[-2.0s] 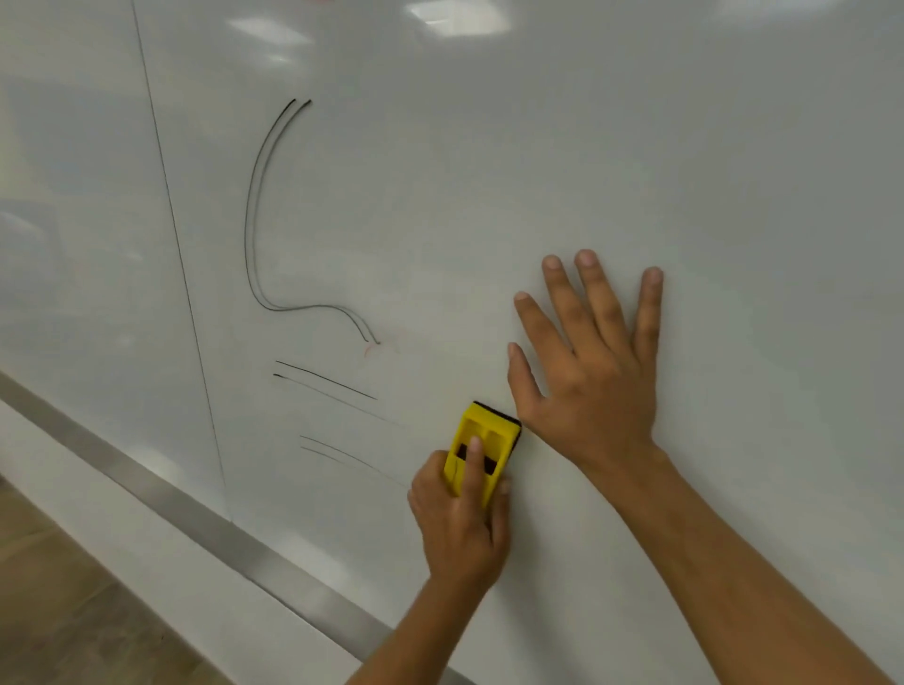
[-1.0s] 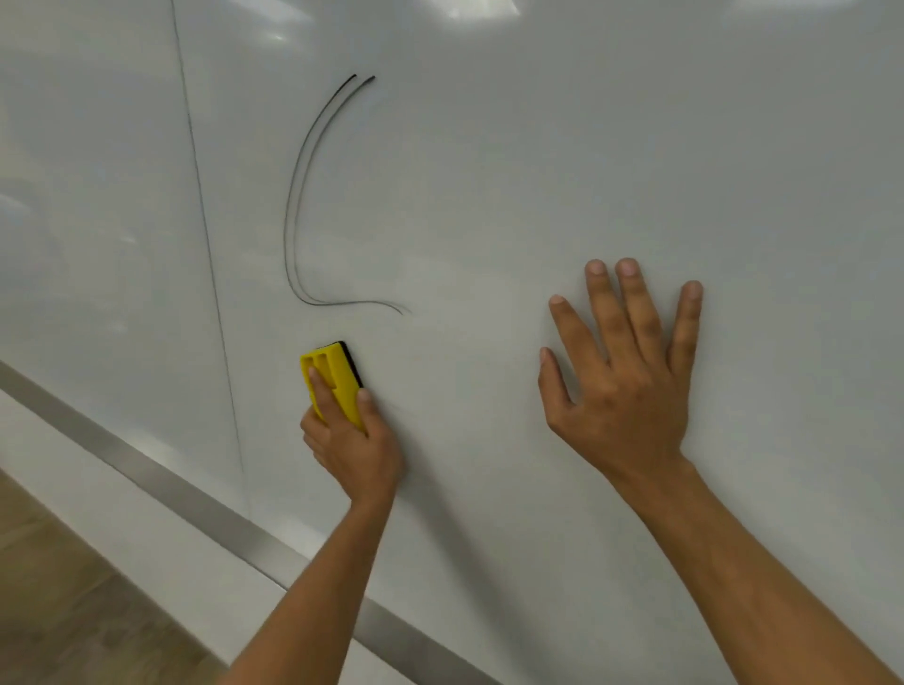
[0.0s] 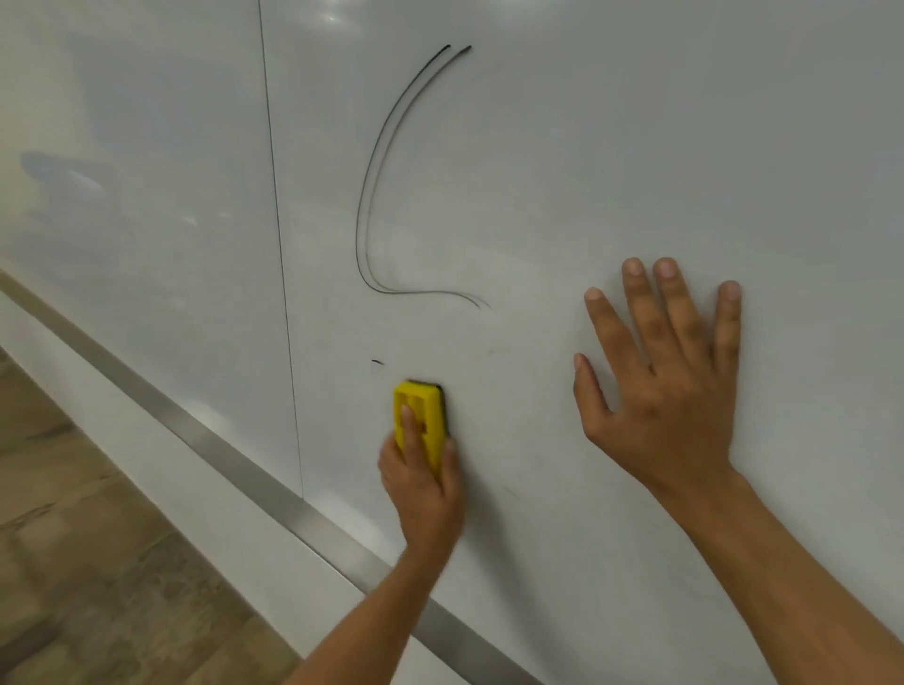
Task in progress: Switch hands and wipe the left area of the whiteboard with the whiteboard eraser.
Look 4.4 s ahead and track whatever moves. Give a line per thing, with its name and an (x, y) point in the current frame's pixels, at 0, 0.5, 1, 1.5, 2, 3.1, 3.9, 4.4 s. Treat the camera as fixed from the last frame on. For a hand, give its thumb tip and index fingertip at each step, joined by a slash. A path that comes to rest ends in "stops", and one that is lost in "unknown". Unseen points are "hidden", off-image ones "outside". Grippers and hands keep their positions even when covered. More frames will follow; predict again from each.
yellow whiteboard eraser: (421, 425) (340, 348) (413, 425) (470, 478) (400, 419) (556, 495) (465, 473) (388, 422)
left hand: (448, 438)/(404, 402) (358, 357)/(315, 337) (436, 434)/(397, 407) (498, 493)/(453, 460) (423, 428)/(380, 409) (562, 526)/(544, 474) (476, 493)/(456, 451) (413, 426)/(363, 415)
right hand: (596, 343)/(610, 283) (639, 332)/(673, 264) stops

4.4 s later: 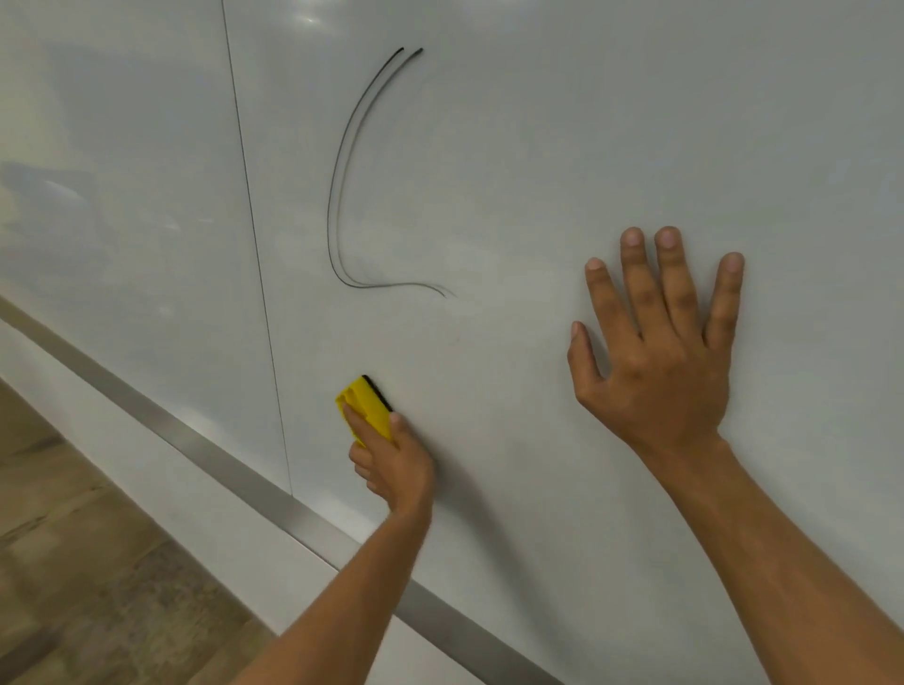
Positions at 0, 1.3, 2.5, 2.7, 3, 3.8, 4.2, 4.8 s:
yellow whiteboard eraser: (367, 412) (409, 232) (524, 242) (490, 211) (507, 387) (352, 309) (383, 277) (353, 232)
left hand: (391, 415)/(343, 407) (438, 242)/(383, 195) (531, 277)/(527, 204) (510, 241)/(482, 171) (511, 414)/(510, 359) (377, 314)/(329, 288) (412, 285)/(354, 253) (385, 239)/(324, 212)
right hand: (592, 315)/(612, 252) (663, 278)/(707, 202) (664, 277)/(707, 202) (665, 277)/(707, 205) (582, 267)/(602, 206) (573, 263)/(598, 196) stops

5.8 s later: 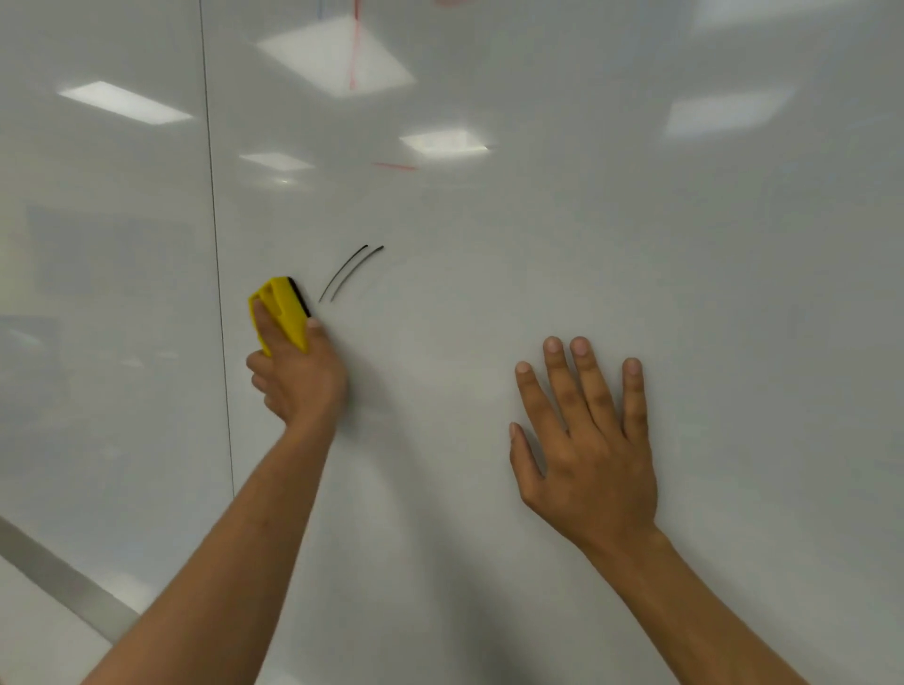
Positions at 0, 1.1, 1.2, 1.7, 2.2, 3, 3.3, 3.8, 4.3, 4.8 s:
yellow whiteboard eraser: (282, 318) (350, 253) (323, 246) (389, 265) (510, 390) (397, 153) (426, 168) (344, 107) (501, 42) (630, 72)
left hand: (306, 322)/(251, 307) (375, 262)/(322, 214) (351, 255)/(291, 219) (413, 285)/(375, 226) (507, 418)/(530, 358) (416, 173)/(381, 105) (452, 190)/(415, 122) (377, 121)/(316, 55) (511, 73)/outside (617, 120)/(666, 19)
right hand: (524, 417)/(537, 355) (522, 419)/(533, 359) (522, 418)/(533, 358) (523, 425)/(526, 362) (639, 308)/(672, 237) (737, 149)/(787, 65) (734, 150)/(787, 65) (729, 155)/(781, 68) (760, 124)/(806, 48) (833, 50)/outside

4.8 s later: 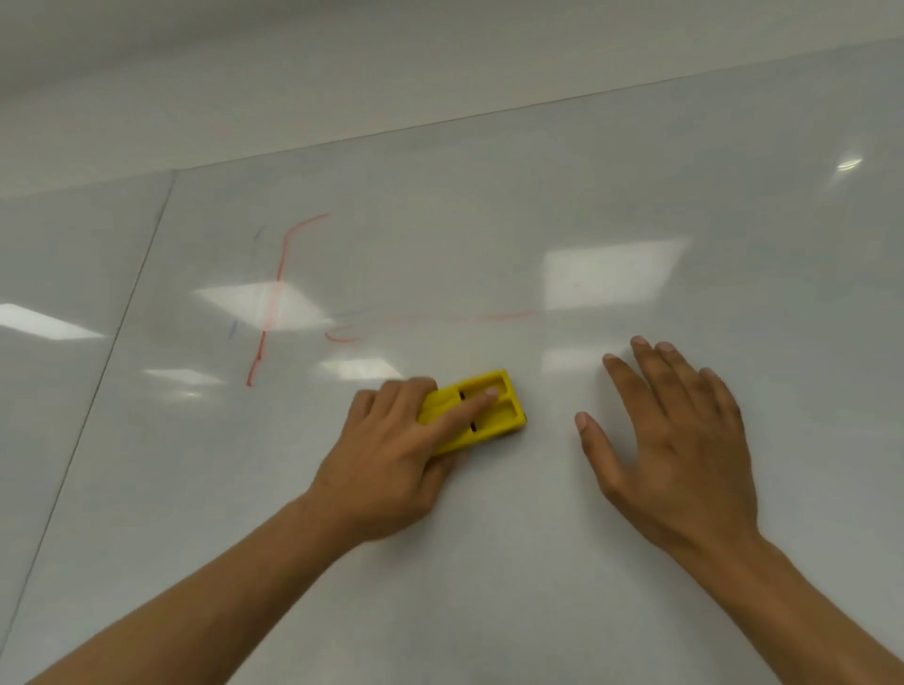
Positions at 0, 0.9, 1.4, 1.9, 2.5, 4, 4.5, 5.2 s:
yellow whiteboard eraser: (465, 414) (512, 290) (532, 257) (539, 213) (632, 241) (367, 201) (399, 184) (304, 210)
left hand: (460, 446)/(483, 383) (520, 310)/(524, 249) (542, 276)/(542, 217) (550, 231)/(540, 172) (643, 259)/(639, 195) (378, 214)/(353, 169) (410, 198)/(395, 146) (315, 224)/(300, 174)
right hand: (589, 416)/(617, 363) (604, 407)/(628, 355) (653, 378)/(680, 327) (661, 383)/(679, 332) (743, 335)/(760, 284) (539, 320)/(578, 277) (471, 326)/(510, 281) (415, 342)/(452, 297)

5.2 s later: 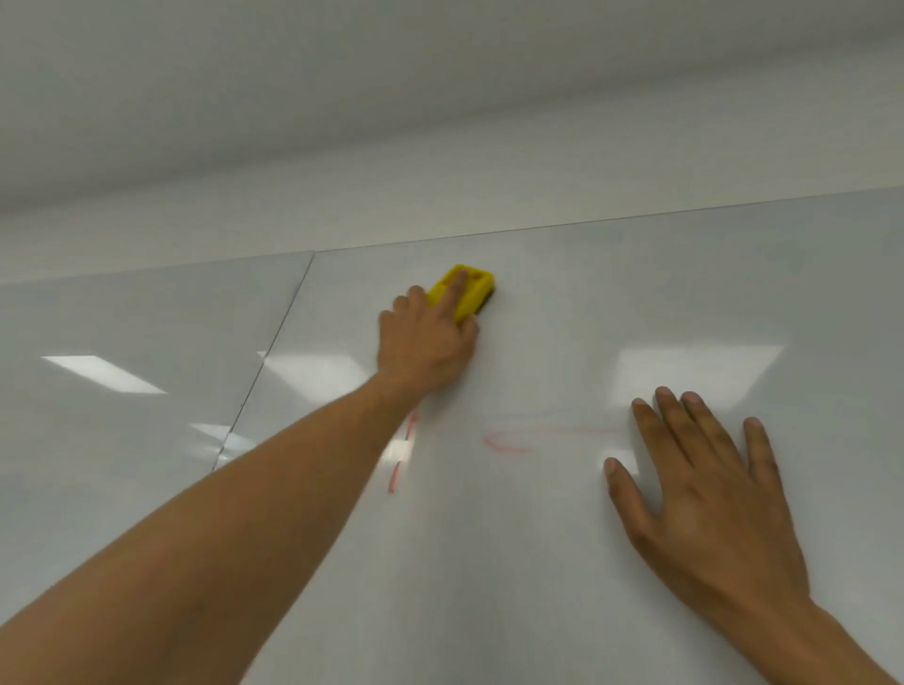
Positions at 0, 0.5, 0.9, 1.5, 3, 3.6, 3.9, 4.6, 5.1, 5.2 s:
yellow whiteboard eraser: (458, 298) (443, 353) (410, 331) (458, 443) (469, 512) (517, 481) (446, 370) (543, 384) (554, 376) (607, 419)
left hand: (468, 313)/(458, 263) (446, 370)/(445, 315) (421, 346)/(408, 297) (468, 468)/(468, 399) (483, 551)/(478, 468) (528, 514)/(524, 433) (463, 387)/(437, 331) (558, 405)/(549, 341) (567, 400)/(555, 334) (621, 444)/(619, 372)
right hand: (618, 466)/(640, 408) (614, 465)/(639, 400) (681, 484)/(715, 428) (682, 488)/(712, 424) (692, 492)/(713, 424) (729, 486)/(750, 423) (740, 488)/(757, 423) stops

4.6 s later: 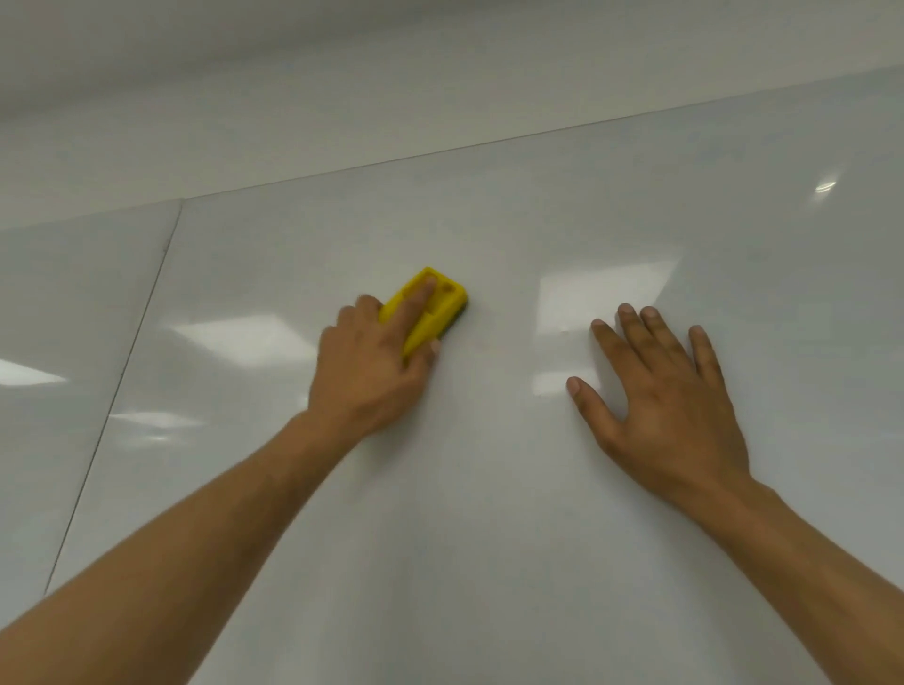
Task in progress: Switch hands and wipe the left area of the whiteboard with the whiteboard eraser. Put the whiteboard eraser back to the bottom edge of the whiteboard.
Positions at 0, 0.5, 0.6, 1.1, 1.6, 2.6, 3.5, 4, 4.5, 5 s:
yellow whiteboard eraser: (420, 312) (431, 303) (476, 336) (424, 262) (376, 228) (338, 413) (271, 617) outside outside hidden
left hand: (433, 330)/(422, 270) (444, 325)/(428, 263) (488, 357)/(484, 292) (432, 279)/(425, 223) (385, 244)/(370, 193) (350, 443)/(342, 377) (307, 625)/(249, 592) outside outside unknown
right hand: (582, 379)/(601, 322) (583, 380)/(600, 325) (585, 378)/(600, 327) (540, 368)/(558, 323) (496, 364)/(526, 315) (485, 383)/(508, 328) (531, 572)/(523, 486) outside outside unknown

